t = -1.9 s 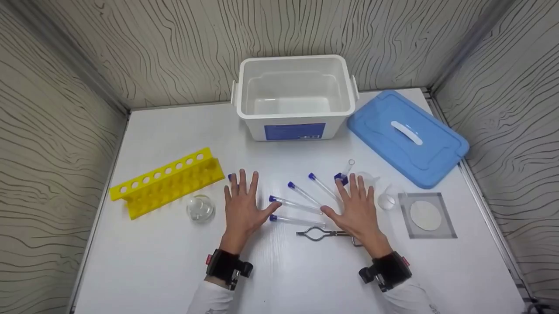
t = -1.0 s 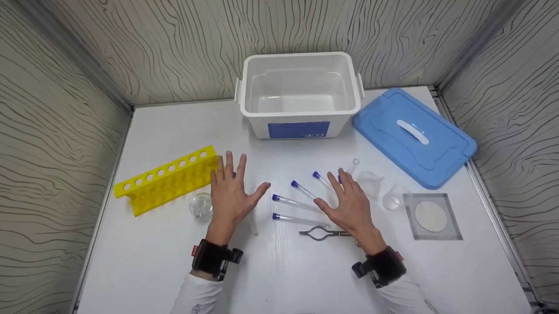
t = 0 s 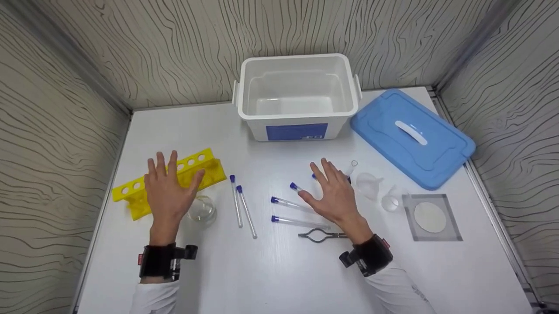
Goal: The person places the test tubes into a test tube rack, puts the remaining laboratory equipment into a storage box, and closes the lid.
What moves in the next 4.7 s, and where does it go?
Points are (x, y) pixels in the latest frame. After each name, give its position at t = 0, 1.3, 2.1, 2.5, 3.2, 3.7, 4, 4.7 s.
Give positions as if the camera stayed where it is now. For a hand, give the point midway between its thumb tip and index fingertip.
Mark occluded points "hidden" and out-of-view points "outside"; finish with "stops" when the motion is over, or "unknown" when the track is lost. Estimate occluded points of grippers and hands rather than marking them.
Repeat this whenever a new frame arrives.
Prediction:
yellow test tube rack: (169, 183) (169, 183) (170, 184) (169, 184) (187, 174) (203, 169) (212, 165) (241, 159)
left hand: (196, 170) (126, 190) (121, 197) (122, 199) (142, 187) (159, 179) (170, 174) (202, 168)
right hand: (313, 186) (289, 182) (275, 190) (267, 194) (272, 185) (285, 172) (292, 167) (302, 161)

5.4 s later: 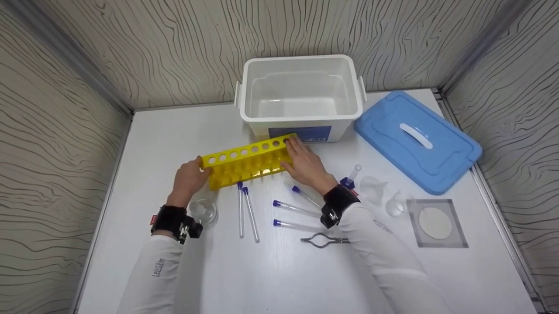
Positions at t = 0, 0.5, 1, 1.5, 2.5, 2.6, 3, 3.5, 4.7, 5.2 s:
yellow test tube rack: (250, 161) (261, 161) (275, 161) (285, 164) (289, 170) (288, 170) stops
left hand: (213, 170) (223, 169) (237, 166) (245, 166) (249, 169) (249, 168) (253, 170) (254, 172) (245, 184) (244, 212)
right hand: (291, 160) (301, 160) (315, 162) (324, 167) (331, 172) (331, 168) (329, 166) (334, 168) (328, 171) (329, 170)

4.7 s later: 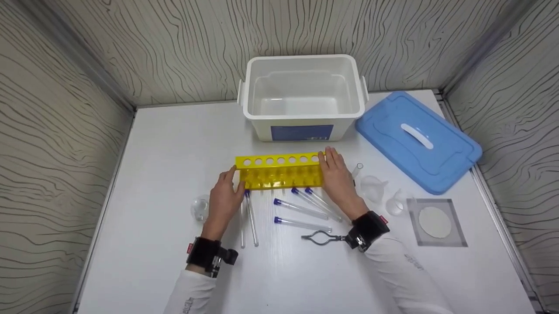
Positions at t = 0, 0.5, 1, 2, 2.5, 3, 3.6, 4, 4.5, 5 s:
clear test tube with blue cap: (243, 220) (243, 220) (243, 219) (239, 214) (245, 194) (242, 162) (245, 150) (243, 152) (244, 158) (245, 162)
left hand: (247, 182) (246, 209) (249, 213) (247, 205) (254, 187) (250, 160) (250, 149) (250, 150) (250, 155) (252, 160)

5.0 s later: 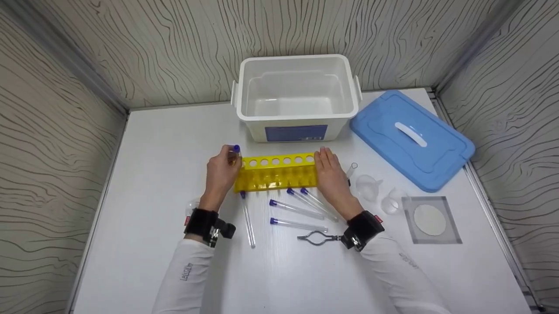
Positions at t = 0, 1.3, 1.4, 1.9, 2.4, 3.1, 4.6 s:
clear test tube with blue cap: (248, 220) (248, 220) (248, 220) (248, 220) (248, 220) (242, 221) (246, 198)
left hand: (247, 161) (243, 179) (243, 184) (248, 203) (252, 211) (249, 212) (253, 187)

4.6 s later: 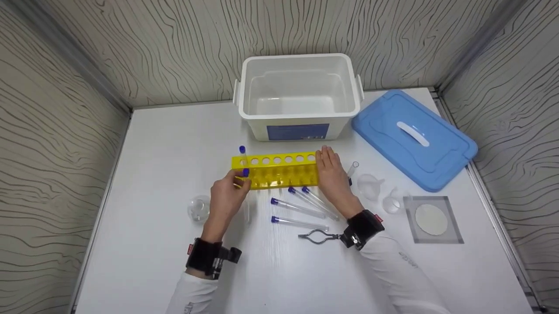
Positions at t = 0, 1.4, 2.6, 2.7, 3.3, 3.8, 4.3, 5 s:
clear test tube with blue cap: (247, 196) (249, 158) (253, 167) stops
left hand: (255, 185) (257, 155) (259, 163) (259, 163) (258, 165) (248, 165) (240, 176) (245, 182)

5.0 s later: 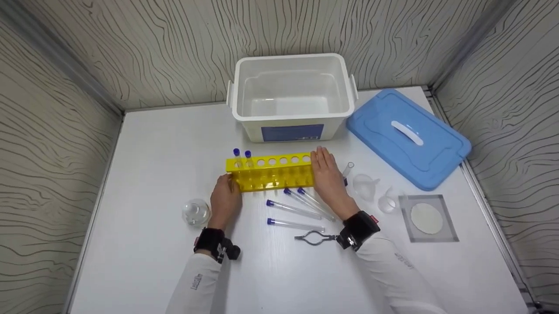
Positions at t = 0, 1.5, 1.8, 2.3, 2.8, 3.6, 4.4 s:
clear test tube with blue cap: (317, 205) (317, 205) (317, 205) (317, 205) (317, 204) (319, 202) (298, 176)
right hand: (322, 168) (317, 170) (311, 185) (316, 201) (317, 206) (318, 200) (299, 175)

